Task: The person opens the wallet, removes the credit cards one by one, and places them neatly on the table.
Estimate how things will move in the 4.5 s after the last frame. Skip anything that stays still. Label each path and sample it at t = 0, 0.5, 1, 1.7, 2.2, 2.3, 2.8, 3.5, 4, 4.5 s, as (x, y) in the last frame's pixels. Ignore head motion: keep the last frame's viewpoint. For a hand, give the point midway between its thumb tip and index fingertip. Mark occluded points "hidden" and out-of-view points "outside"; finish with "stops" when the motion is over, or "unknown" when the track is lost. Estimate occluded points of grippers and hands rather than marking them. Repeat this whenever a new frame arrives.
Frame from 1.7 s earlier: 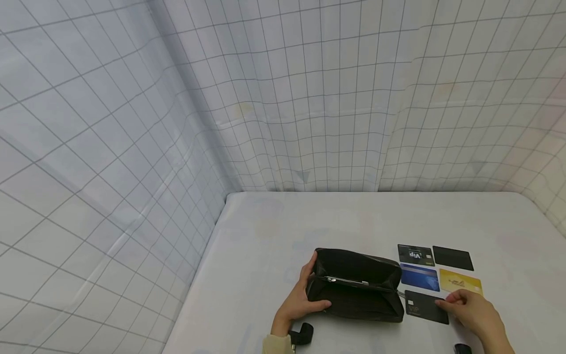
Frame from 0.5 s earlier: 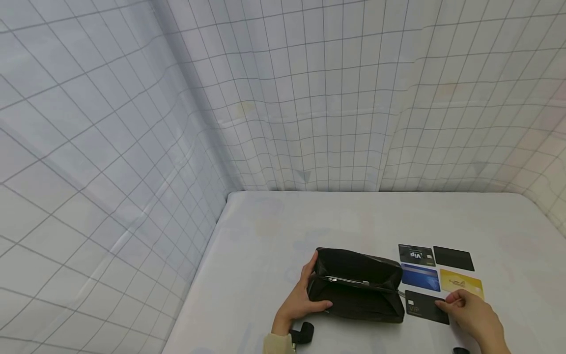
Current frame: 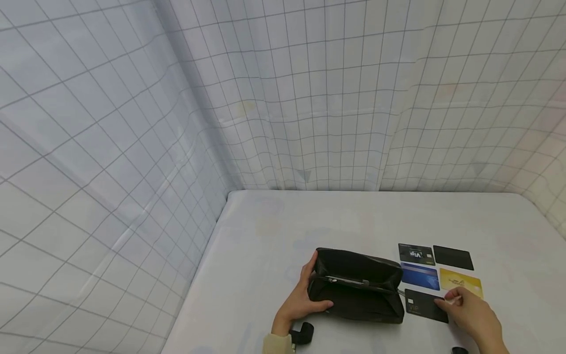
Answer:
right hand: (430, 299) (389, 268) (355, 274) (348, 281) (347, 283) (348, 283) (350, 279) stops

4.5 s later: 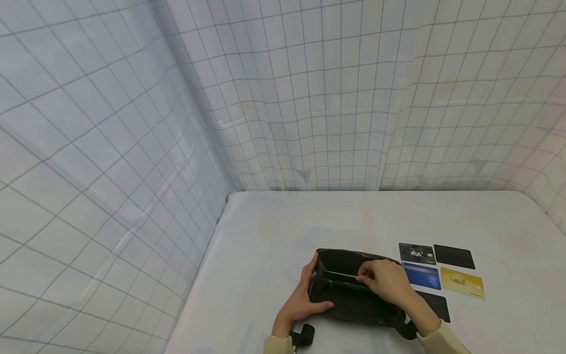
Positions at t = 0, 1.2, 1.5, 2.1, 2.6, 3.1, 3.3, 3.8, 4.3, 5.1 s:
blue card with silver stripe: (345, 275) (348, 269) (349, 269) (358, 269) (366, 271) (380, 264) (387, 263) (417, 260) (459, 284) (478, 309)
right hand: (348, 278) (350, 274) (347, 275) (355, 270) (366, 264) (383, 258) (390, 256) (422, 256) (466, 276) (484, 301)

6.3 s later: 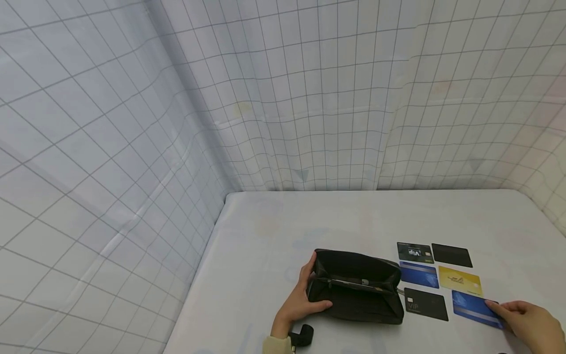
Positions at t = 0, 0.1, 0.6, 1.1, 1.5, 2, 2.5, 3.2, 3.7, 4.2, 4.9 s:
right hand: (489, 312) (489, 312) (488, 314) (488, 313) (489, 312) (480, 301) (407, 261) (339, 263) (340, 272) (340, 278) (339, 278)

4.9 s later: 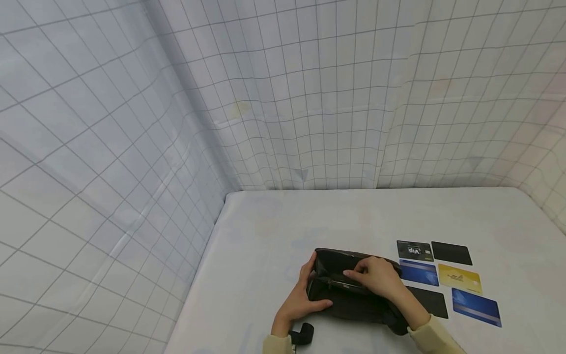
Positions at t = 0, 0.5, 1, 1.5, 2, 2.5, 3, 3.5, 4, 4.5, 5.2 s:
plain black card: hidden hidden hidden hidden hidden (353, 280) (354, 276) (354, 275) (352, 277) (353, 277) (365, 276)
right hand: (339, 276) (339, 280) (341, 282) (339, 282) (341, 279) (344, 278) (350, 276) (352, 276) (347, 277) (348, 277) (361, 277)

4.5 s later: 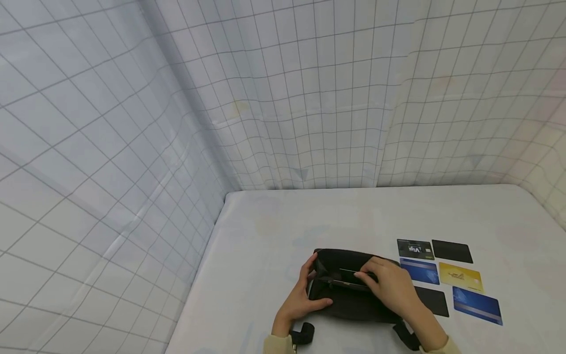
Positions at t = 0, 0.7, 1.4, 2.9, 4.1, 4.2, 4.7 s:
plain black card: (353, 276) (365, 275) (396, 268) (436, 341) stops
right hand: (348, 277) (361, 276) (400, 262) (438, 338) (443, 343) (443, 343) unknown

